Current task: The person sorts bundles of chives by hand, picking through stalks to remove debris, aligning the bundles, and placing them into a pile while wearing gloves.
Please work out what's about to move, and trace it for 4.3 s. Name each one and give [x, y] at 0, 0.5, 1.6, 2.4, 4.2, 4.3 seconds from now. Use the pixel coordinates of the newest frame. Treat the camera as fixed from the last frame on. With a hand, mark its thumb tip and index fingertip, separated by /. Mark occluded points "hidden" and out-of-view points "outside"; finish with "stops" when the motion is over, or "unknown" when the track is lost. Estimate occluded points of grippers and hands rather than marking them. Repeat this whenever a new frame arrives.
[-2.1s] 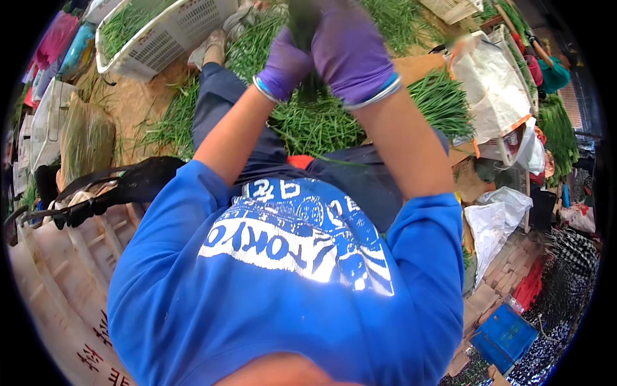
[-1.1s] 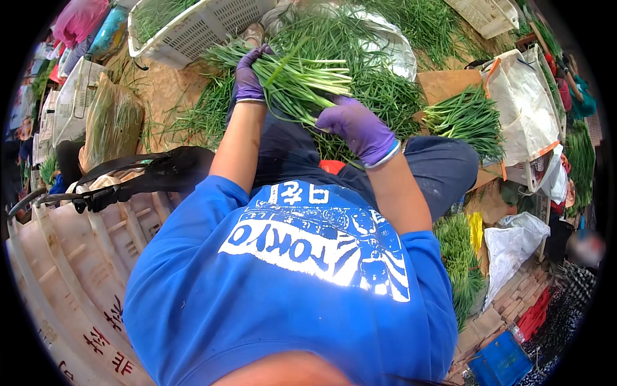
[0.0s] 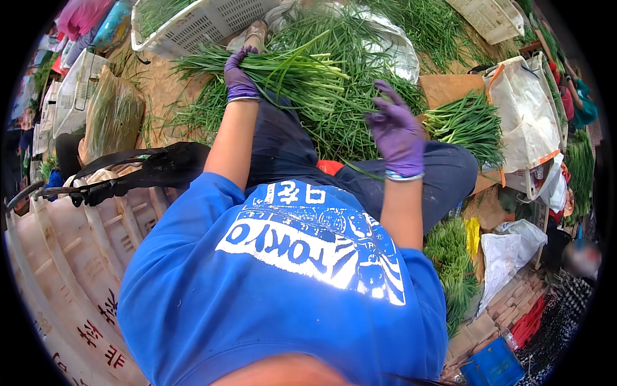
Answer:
bunch of green chives: [278, 73] [296, 75] [255, 63] [284, 74] [293, 88] [302, 90]
left hand: [246, 50]/[247, 47] [283, 49]/[286, 43] [221, 56]/[235, 43] [252, 49]/[262, 43] [263, 37]/[276, 26] [273, 37]/[284, 28]
right hand: [391, 106]/[384, 86] [343, 107]/[373, 63] [390, 140]/[395, 122] [362, 90]/[355, 79] [399, 88]/[394, 82] [380, 104]/[385, 80]

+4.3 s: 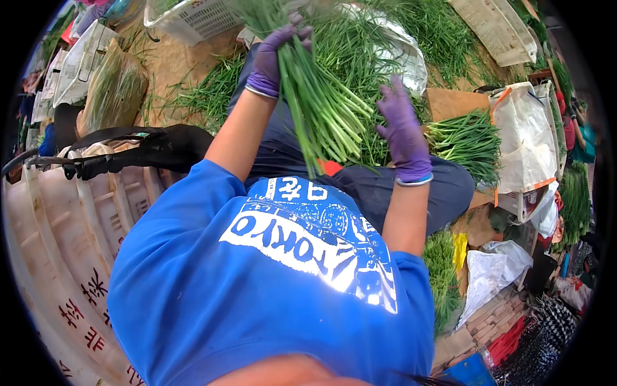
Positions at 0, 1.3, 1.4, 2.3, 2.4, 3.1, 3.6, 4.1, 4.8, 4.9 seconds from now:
bunch of green chives: [310, 87] [323, 58] [321, 51] [359, 77] [354, 77] [352, 88] [354, 80] [361, 87] [329, 64] [329, 66]
left hand: [290, 30]/[302, 23] [282, 49]/[309, 41] [282, 42]/[303, 27] [347, 120]/[337, 109] [346, 117]/[336, 113] [285, 22]/[273, 7] [355, 119]/[352, 117] [240, 5]/[232, 2] [251, 6]/outside [241, 2]/outside
right hand: [387, 111]/[394, 88] [306, 151]/[305, 143] [307, 149]/[306, 141] [324, 133]/[322, 127] [322, 137]/[323, 129] [320, 133]/[318, 129] [328, 138]/[336, 129] [327, 132]/[331, 128] [324, 145]/[327, 134] [328, 141]/[332, 131]

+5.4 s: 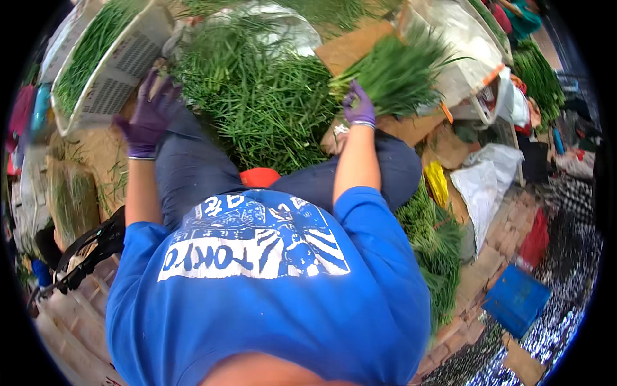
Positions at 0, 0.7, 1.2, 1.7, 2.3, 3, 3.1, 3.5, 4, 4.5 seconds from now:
bunch of green chives: [395, 75] [370, 75] hidden hidden hidden hidden hidden hidden hidden hidden
left hand: [110, 116]/[158, 72] [238, 72]/[252, 58] [247, 97]/[235, 94] [260, 109]/[259, 77] [262, 100]/[251, 81] [259, 108]/[253, 113] [254, 110]/[254, 115] [255, 125]/[249, 128] [259, 118]/[250, 126] [256, 96]/[260, 95]
right hand: [356, 88]/[355, 84] [228, 131]/[233, 124] [228, 160]/[237, 171] [245, 138]/[248, 126] [228, 142]/[227, 136] [244, 126]/[247, 120] [242, 126]/[243, 119] [245, 126]/[248, 127] [232, 134]/[233, 141] [211, 153]/[212, 148]

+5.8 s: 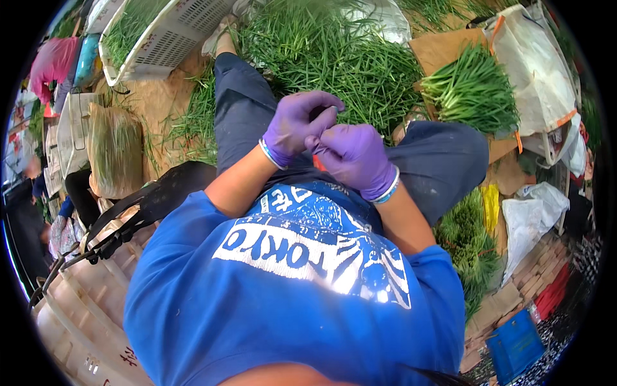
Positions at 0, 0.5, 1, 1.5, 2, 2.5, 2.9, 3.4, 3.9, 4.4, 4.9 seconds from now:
bunch of green chives: hidden hidden hidden hidden hidden hidden hidden [288, 31] [282, 34] [267, 27] [258, 33]
left hand: [331, 113]/[338, 105] [315, 98]/[321, 99] [316, 101]/[316, 101] [322, 114]/[326, 108] [320, 122]/[343, 115] [331, 146]/[338, 138] [329, 138]/[336, 137] [300, 60]/[272, 54] [288, 55]/[274, 57] [264, 45]/[268, 48] [248, 57]/[255, 56]
right hand: [314, 150]/[323, 147] [307, 125]/[320, 69] [307, 130]/[305, 77] [319, 113]/[312, 103] [338, 181]/[347, 156] [341, 208]/[289, 161] [351, 179]/[334, 186] [346, 50]/[342, 57] [336, 59]/[340, 65] [339, 29]/[338, 34] [320, 65]/[321, 65]

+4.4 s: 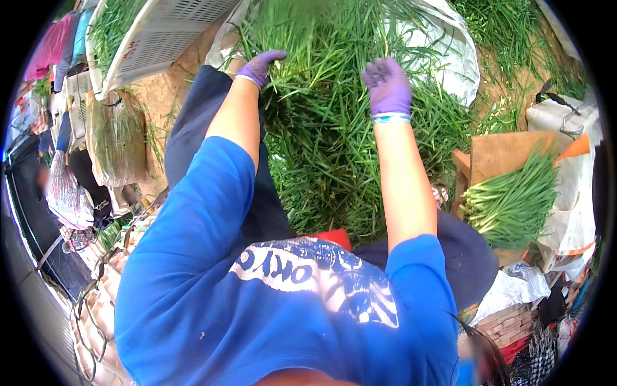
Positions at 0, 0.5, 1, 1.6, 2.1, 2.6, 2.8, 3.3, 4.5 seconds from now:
bunch of green chives: [289, 29] [274, 40] [219, 64] [364, 152] [372, 193] [385, 171] [391, 221] [489, 230] [175, 12]
left hand: [283, 53]/[287, 55] [259, 72]/[269, 68] [215, 123]/[251, 78] [326, 210]/[349, 149] [357, 211]/[381, 175] [372, 226]/[376, 173] [379, 262]/[343, 264] [347, 227]/[361, 221] [154, 222]/[163, 195]
right hand: [389, 59]/[385, 61] [352, 88]/[353, 86] [343, 68]/[324, 61] [349, 179]/[362, 149] [362, 187]/[366, 165] [371, 144]/[378, 123] [392, 243]/[421, 194] unknown

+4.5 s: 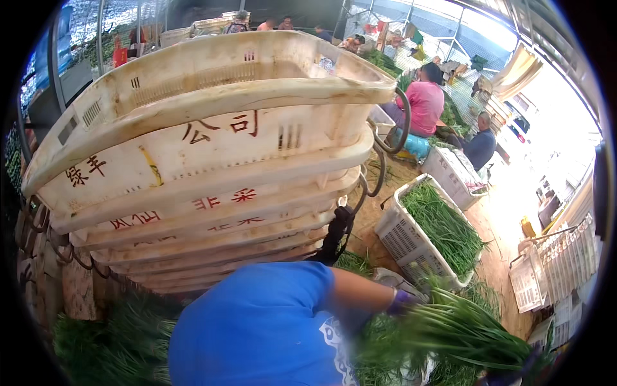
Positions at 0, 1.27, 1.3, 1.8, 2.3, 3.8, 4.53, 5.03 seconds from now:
bunch of green chives: [468, 331] [435, 355] [435, 357] [419, 365] outside outside outside outside
left hand: [427, 311]/[431, 315] [400, 347]/[399, 354] [401, 353]/[399, 360] [406, 334]/[408, 342] [397, 312]/[402, 327] outside [398, 303]/[403, 311] outside
right hand: [518, 328]/[520, 321] [489, 364]/[489, 360] [489, 366]/[489, 361] [484, 379]/[482, 375] outside unknown

